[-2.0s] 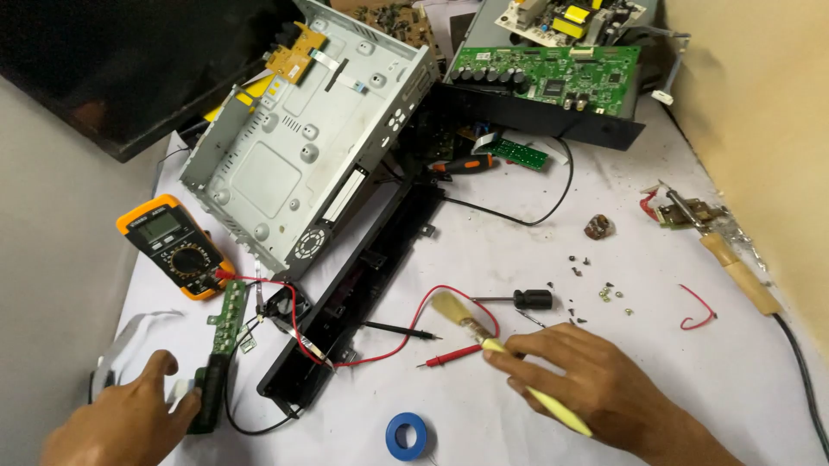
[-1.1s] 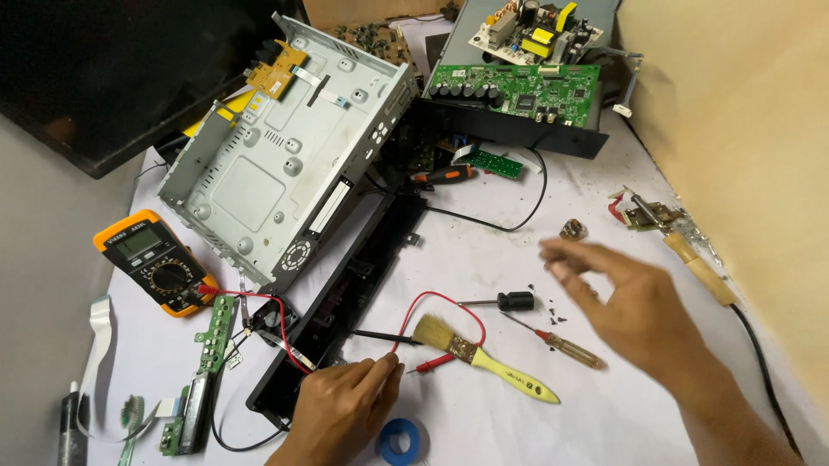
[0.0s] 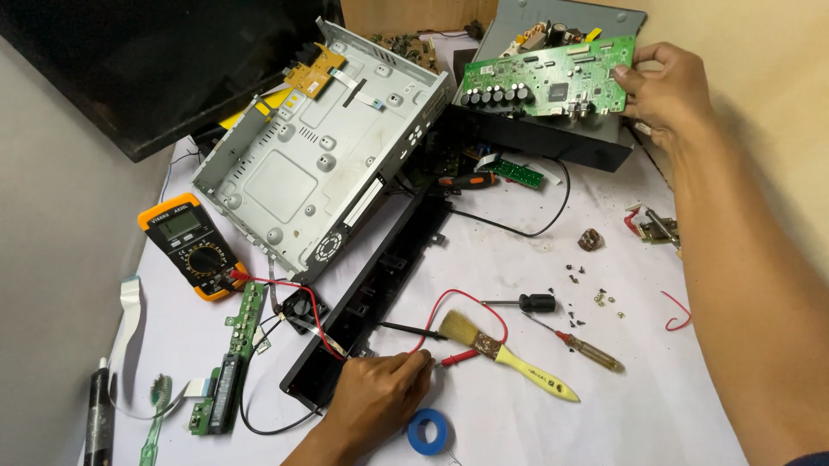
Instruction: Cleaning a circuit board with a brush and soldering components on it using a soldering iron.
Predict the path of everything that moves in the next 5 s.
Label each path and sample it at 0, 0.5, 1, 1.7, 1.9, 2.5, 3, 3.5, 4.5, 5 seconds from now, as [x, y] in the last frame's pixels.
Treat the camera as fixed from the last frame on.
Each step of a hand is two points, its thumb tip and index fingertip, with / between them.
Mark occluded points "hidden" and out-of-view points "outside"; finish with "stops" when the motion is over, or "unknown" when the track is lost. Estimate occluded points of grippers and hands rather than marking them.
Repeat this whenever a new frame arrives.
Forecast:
large green circuit board with capacitors: [547, 82] [561, 74] [571, 40] [492, 287] [482, 301] stops
left hand: [420, 366]/[419, 371] [424, 364]/[418, 371] [425, 365]/[418, 369] [384, 340]/[385, 303] [400, 341]/[401, 309] [400, 342]/[397, 311] [397, 340]/[396, 307] [400, 341]/[400, 310] [406, 346]/[400, 306] [406, 348]/[402, 310]
right hand: [613, 72]/[624, 68] [638, 68]/[648, 61] [646, 46]/[656, 45] [596, 273]/[599, 257] [575, 291]/[574, 275] [585, 298]/[574, 287] [585, 298]/[573, 292] [585, 299]/[573, 293] [574, 295]/[564, 292] [575, 296]/[564, 293]

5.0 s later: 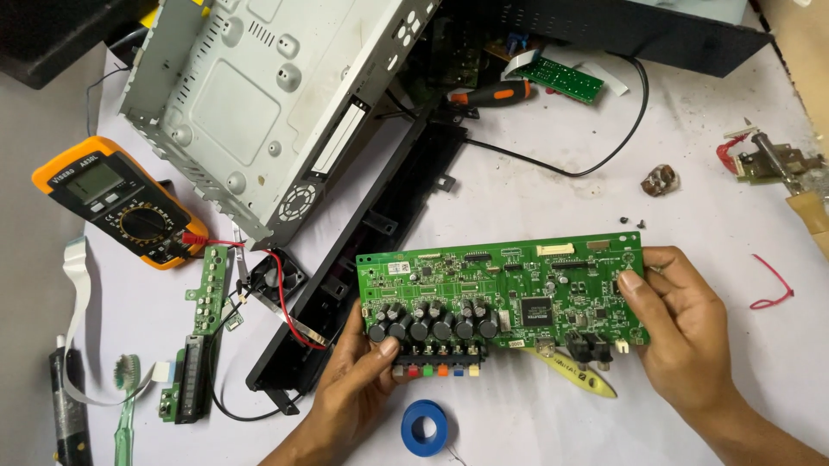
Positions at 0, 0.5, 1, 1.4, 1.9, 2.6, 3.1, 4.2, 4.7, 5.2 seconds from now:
large green circuit board with capacitors: [501, 300] [503, 302] [504, 303] [505, 306] [505, 304] [506, 304] [506, 304] [505, 302] [485, 284] [517, 340]
left hand: [395, 344]/[394, 283] [388, 342]/[391, 285] [382, 345]/[389, 281] [378, 344]/[387, 279] [379, 345]/[388, 282] [377, 344]/[386, 283] [379, 345]/[390, 282] [379, 345]/[386, 281] [397, 376]/[393, 321] [387, 413]/[460, 385]
right hand: [630, 276]/[614, 267] [643, 293]/[626, 267] [650, 322]/[628, 269] [651, 339]/[637, 270] [649, 335]/[632, 265] [648, 340]/[634, 265] [649, 338]/[635, 266] [646, 330]/[636, 263] [565, 379]/[533, 341] [573, 329]/[582, 351]

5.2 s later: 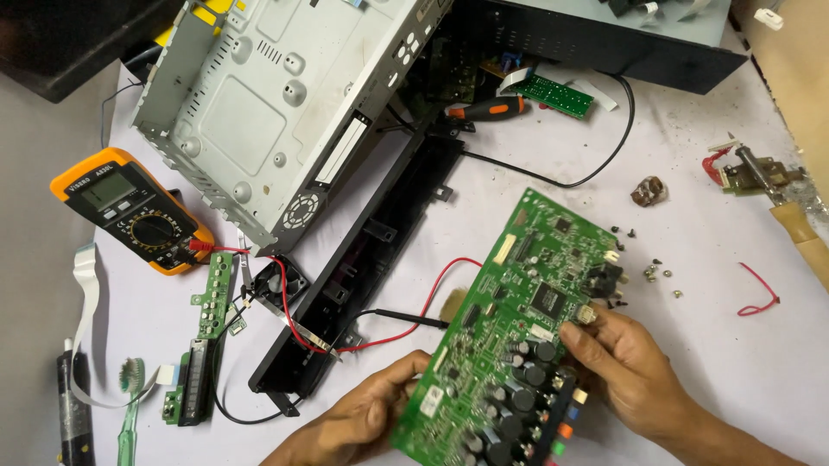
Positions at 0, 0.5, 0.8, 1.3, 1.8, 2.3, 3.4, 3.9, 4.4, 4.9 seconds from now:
large green circuit board with capacitors: [513, 339] [492, 400] [507, 407] [453, 324] [500, 310] [495, 325] stops
left hand: [388, 403]/[457, 381] [455, 454]/[489, 380] [462, 424]/[488, 395] [405, 360]/[467, 367] [377, 363]/[411, 318] [367, 327]/[411, 316] [362, 331]/[407, 305] [361, 329]/[406, 310] stops
right hand: [567, 330]/[576, 351] [531, 381]/[525, 403] [533, 368]/[498, 364] [573, 340]/[534, 319] [611, 299]/[580, 274] [603, 307]/[571, 286] stops

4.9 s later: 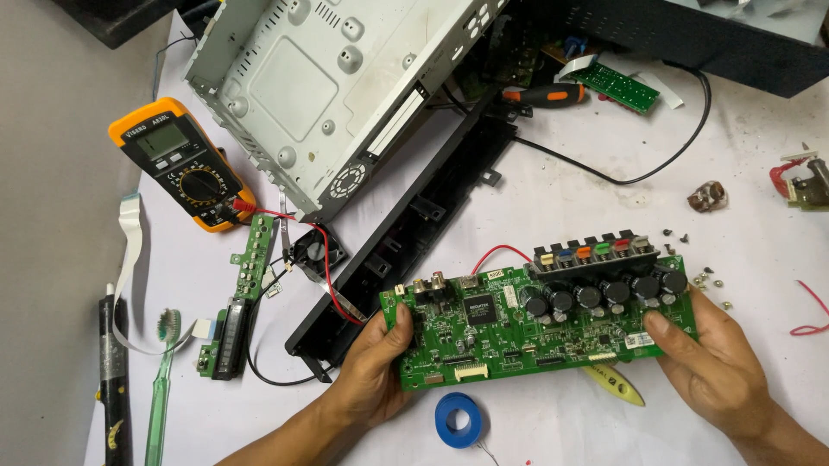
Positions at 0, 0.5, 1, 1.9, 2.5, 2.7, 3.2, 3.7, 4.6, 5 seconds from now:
large green circuit board with capacitors: [535, 318] [535, 320] [598, 378] [576, 370] [585, 360] [584, 356] [583, 351] [585, 352] [573, 343] [571, 342]
left hand: [408, 308]/[449, 296] [409, 307]/[452, 299] [440, 386]/[484, 374] [461, 370]/[489, 361] [440, 361]/[464, 338] [439, 360]/[455, 333] [431, 354]/[443, 336] [428, 357]/[410, 343] [434, 369]/[379, 351] [434, 355]/[380, 345]
right hand: [652, 316]/[622, 285] [656, 321]/[624, 280] [703, 335]/[651, 322] [714, 357]/[684, 308] [703, 337]/[702, 299] [699, 343]/[696, 294] [709, 342]/[700, 295] [712, 335]/[708, 297] [699, 304]/[691, 270] [703, 309]/[691, 270]

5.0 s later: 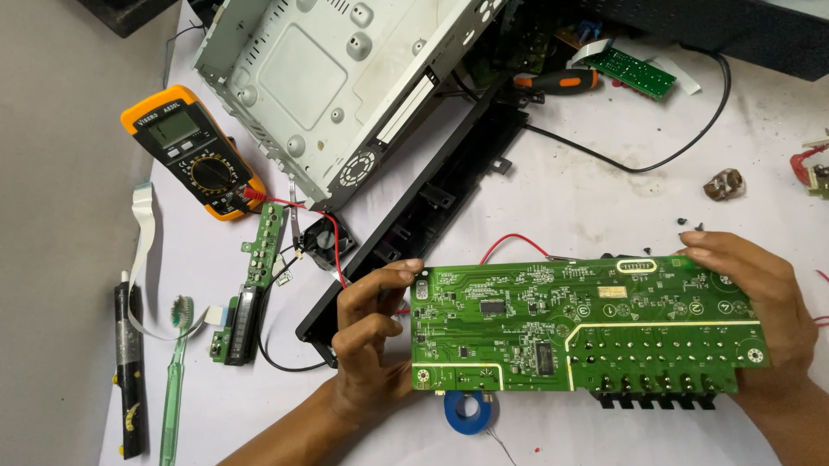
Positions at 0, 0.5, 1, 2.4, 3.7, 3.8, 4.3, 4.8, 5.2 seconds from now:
left hand: [444, 341]/[391, 330] [442, 345]/[391, 327] [441, 347]/[392, 327] [445, 352]/[395, 322] [458, 334]/[444, 298] [460, 336]/[444, 297] [459, 344]/[444, 297] [449, 334]/[443, 296] [452, 334]/[444, 295]
right hand: [718, 296]/[706, 257] [704, 301]/[693, 257] [691, 303]/[699, 259] [688, 303]/[701, 261] [700, 329]/[711, 275] [697, 334]/[710, 275] [688, 328]/[708, 270] [689, 327]/[699, 267] [687, 322]/[695, 266]

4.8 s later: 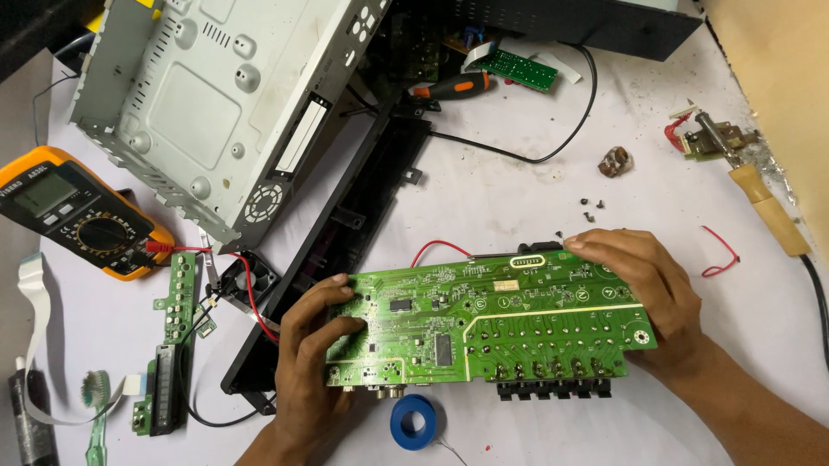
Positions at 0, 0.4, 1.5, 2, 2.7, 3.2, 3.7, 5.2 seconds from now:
left hand: [364, 359]/[355, 320] [367, 358]/[355, 319] [368, 351]/[355, 319] [370, 350]/[356, 319] [373, 360]/[351, 323] [362, 362]/[348, 330] [368, 378]/[350, 330] [354, 355]/[348, 328]
right hand: [582, 308]/[583, 249] [580, 303]/[580, 249] [579, 304]/[580, 248] [576, 312]/[580, 249] [572, 323]/[580, 254] [578, 322]/[584, 257] [579, 314]/[586, 257] [575, 320]/[581, 257]

